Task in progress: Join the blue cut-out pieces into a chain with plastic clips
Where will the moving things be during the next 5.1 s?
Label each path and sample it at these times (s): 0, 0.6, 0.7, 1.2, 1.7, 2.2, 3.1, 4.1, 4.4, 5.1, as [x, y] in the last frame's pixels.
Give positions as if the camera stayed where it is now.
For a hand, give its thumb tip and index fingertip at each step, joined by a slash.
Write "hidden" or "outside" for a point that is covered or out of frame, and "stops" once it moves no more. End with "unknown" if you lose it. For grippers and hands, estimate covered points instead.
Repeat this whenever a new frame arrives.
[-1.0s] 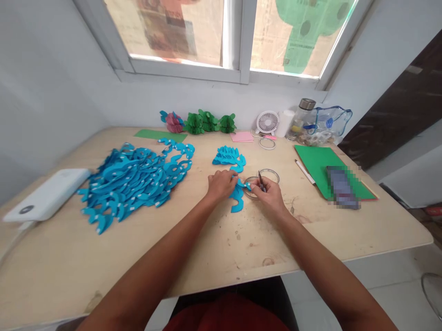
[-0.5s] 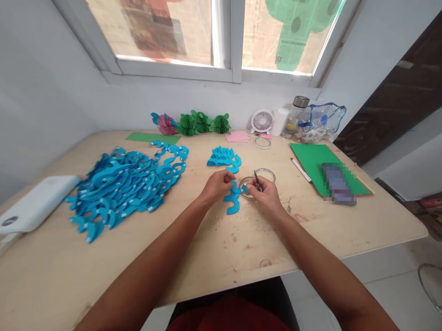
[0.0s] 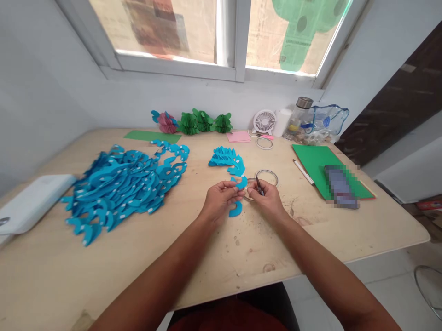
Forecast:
dark pen-like craft tool: [258, 184] [256, 191] [255, 191] [255, 191] [254, 191] [254, 191] [253, 192] [256, 190] [254, 192] [252, 194]
blue curved cut-out piece: [242, 183] [247, 171] [249, 171] [251, 172] [249, 172] [249, 171] [248, 171] [244, 176] [239, 180] [233, 180]
left hand: [243, 190]/[238, 186] [244, 192]/[242, 188] [244, 193]/[243, 188] [244, 195]/[245, 189] [246, 194]/[245, 190] [245, 195]/[246, 190] [242, 194]/[243, 188] [242, 189]/[238, 182] stops
right hand: [248, 191]/[249, 193] [247, 193]/[248, 196] [247, 193]/[248, 196] [245, 194]/[246, 197] [246, 195]/[246, 197] [246, 195]/[247, 197] [246, 194]/[244, 196] [247, 191]/[250, 197] [245, 195]/[252, 201] [240, 195]/[246, 202]

